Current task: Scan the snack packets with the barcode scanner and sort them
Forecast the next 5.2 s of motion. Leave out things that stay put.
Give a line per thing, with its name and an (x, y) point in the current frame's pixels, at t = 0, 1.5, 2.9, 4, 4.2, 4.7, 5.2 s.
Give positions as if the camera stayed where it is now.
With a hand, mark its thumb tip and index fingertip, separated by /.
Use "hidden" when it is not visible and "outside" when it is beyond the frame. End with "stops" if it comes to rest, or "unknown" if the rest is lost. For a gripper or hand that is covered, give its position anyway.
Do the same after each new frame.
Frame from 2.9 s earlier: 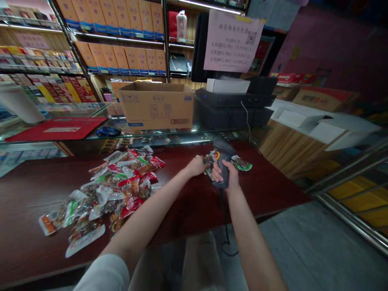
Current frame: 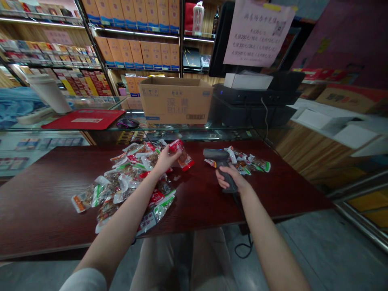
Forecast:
gray handheld barcode scanner: (222, 166) (219, 178) (217, 185) (243, 186) (244, 187) (242, 188) (237, 189)
red snack packet: (181, 155) (211, 157) (211, 157) hidden hidden hidden hidden
red snack packet: hidden (163, 170) (184, 156) (219, 153) (219, 153) (214, 158) (214, 158)
left hand: (182, 152)/(177, 150) (166, 169)/(162, 165) (182, 153)/(177, 148) (225, 158)/(221, 154) (221, 163)/(219, 154) (172, 175)/(172, 165) (167, 168)/(165, 168)
right hand: (219, 168)/(216, 168) (217, 180)/(210, 176) (213, 186)/(209, 183) (240, 187)/(235, 183) (240, 187)/(235, 182) (238, 189)/(233, 183) (234, 190)/(230, 184)

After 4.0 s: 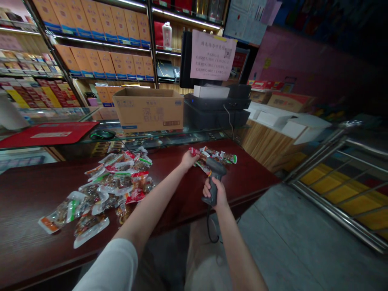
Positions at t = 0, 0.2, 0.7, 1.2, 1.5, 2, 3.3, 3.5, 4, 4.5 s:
red snack packet: (136, 195) (136, 195) (136, 195) (136, 195) (148, 174) (170, 162) (174, 157) (188, 154) (197, 156) (192, 156)
left hand: (200, 157)/(197, 154) (198, 162)/(195, 154) (154, 179)/(153, 170) (148, 173)/(147, 174) (141, 160)/(141, 162) (168, 160)/(166, 158) (173, 162)/(170, 160) (186, 157)/(182, 156) (207, 159)/(203, 155) (154, 184)/(153, 178)

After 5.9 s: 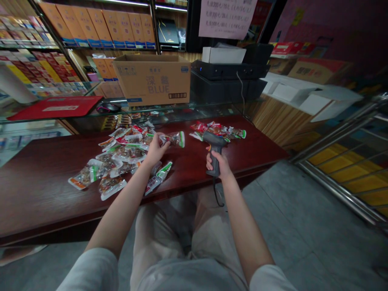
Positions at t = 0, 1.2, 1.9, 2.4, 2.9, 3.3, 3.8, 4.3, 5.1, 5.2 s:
gray handheld barcode scanner: (215, 151) (212, 151) (225, 148) (226, 148) (221, 149) (219, 150) (214, 151) (213, 152) (225, 149) (226, 149)
green-topped clear snack packet: (173, 140) (187, 135) (207, 125) (212, 125) (205, 129) hidden hidden hidden hidden hidden
green-topped clear snack packet: hidden (151, 140) (151, 140) (151, 140) (151, 140) (151, 134) (181, 134) (183, 135) (202, 123) (208, 119)
left hand: (169, 143)/(164, 136) (183, 140)/(179, 136) (201, 129)/(198, 126) (208, 127)/(203, 122) (156, 145)/(148, 138) (157, 142)/(151, 134) (184, 139)/(181, 133) (184, 142)/(183, 137) (203, 129)/(200, 127) (209, 126)/(207, 124)
right hand: (212, 151)/(208, 149) (208, 152)/(204, 152) (222, 149)/(218, 146) (222, 148)/(219, 146) (217, 150)/(214, 147) (214, 150)/(212, 147) (210, 152)/(206, 149) (208, 152)/(205, 151) (222, 149)/(219, 147) (223, 149)/(220, 147)

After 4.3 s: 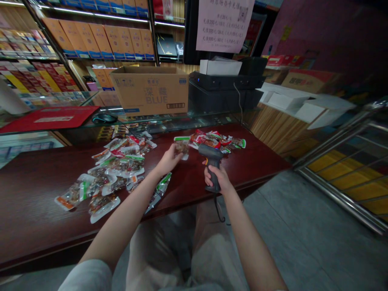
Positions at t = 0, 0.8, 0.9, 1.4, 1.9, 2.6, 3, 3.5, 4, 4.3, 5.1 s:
gray handheld barcode scanner: (213, 165) (226, 162) (227, 162) (226, 161) (226, 162) (222, 163) (219, 162) (216, 164) (215, 163) stops
green-topped clear snack packet: (181, 147) (201, 134) (207, 130) (213, 137) stops
green-topped clear snack packet: (162, 187) (162, 187) (162, 187) (162, 187) (162, 187) (164, 174) (181, 143) (179, 150) (181, 151) (177, 152) (178, 151)
left hand: (183, 154)/(181, 149) (202, 141)/(199, 138) (208, 137)/(206, 134) (213, 139)/(208, 134) (180, 169)/(176, 162) (168, 169)/(165, 165) (182, 143)/(176, 140) (180, 142)/(179, 143) (181, 143)/(180, 142) (179, 141)/(177, 148) (178, 142)/(177, 149)
right hand: (208, 166)/(205, 164) (223, 163)/(220, 160) (224, 163)/(220, 160) (223, 162)/(219, 159) (221, 162)/(218, 160) (218, 163)/(218, 165) (215, 164)/(212, 160) (212, 165)/(208, 162) (211, 166)/(207, 162) (211, 166)/(207, 163) (209, 168)/(205, 165)

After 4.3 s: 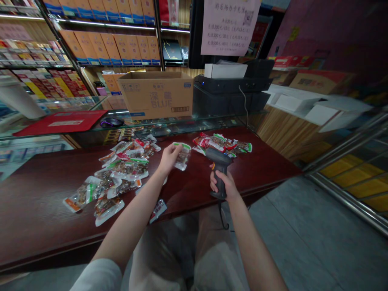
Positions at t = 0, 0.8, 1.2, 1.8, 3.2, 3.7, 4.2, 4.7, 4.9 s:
gray handheld barcode scanner: (219, 169) (217, 171) (234, 168) (236, 167) (221, 170) stops
green-topped clear snack packet: (181, 156) (182, 156) (203, 144) (222, 140) (218, 145) hidden hidden hidden hidden
clear packet of brown snack: (157, 210) (157, 210) (157, 210) (157, 210) (166, 191) (187, 146) (190, 148) (194, 151) (196, 148)
left hand: (183, 145)/(181, 151) (182, 146)/(181, 153) (201, 139)/(200, 140) (219, 138)/(220, 133) (170, 180)/(162, 175) (185, 152)/(179, 148) (186, 147)/(184, 148) (190, 148)/(187, 150) (192, 148)/(188, 150)
right hand: (215, 171)/(211, 167) (213, 173)/(209, 170) (231, 169)/(226, 166) (233, 167)/(229, 171) (217, 171)/(214, 167) (216, 170)/(213, 166) (215, 171)/(210, 167) (212, 172)/(209, 170) (215, 171)/(211, 168)

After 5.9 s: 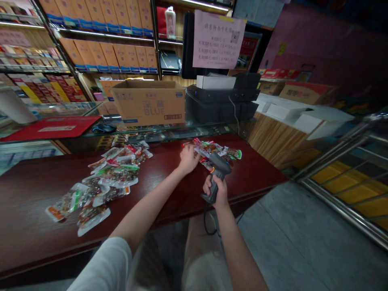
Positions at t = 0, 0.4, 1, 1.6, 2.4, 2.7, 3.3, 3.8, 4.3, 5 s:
gray handheld barcode scanner: (218, 174) (211, 173) (190, 163) (195, 163) (198, 161) (211, 157) (213, 157) (203, 160) (201, 161) (199, 162)
green-topped clear snack packet: hidden hidden (138, 155) (169, 148) (174, 148) (192, 141) (199, 146) hidden hidden hidden
green-topped clear snack packet: hidden hidden hidden (134, 166) (134, 166) (134, 166) (134, 166) (136, 163) (138, 161) (148, 156)
left hand: (199, 154)/(198, 148) (149, 160)/(145, 151) (139, 161)/(138, 158) (162, 147)/(164, 146) (170, 149)/(170, 149) (190, 142)/(187, 142) (196, 147)/(195, 143) (153, 157)/(149, 152) (144, 161)/(135, 152) (145, 151)/(138, 151)
right hand: (213, 175)/(210, 172) (206, 173)/(205, 172) (187, 164)/(184, 162) (192, 163)/(188, 162) (195, 162)/(193, 161) (211, 156)/(206, 155) (215, 155)/(207, 155) (201, 160)/(197, 160) (199, 161)/(196, 163) (197, 163)/(194, 163)

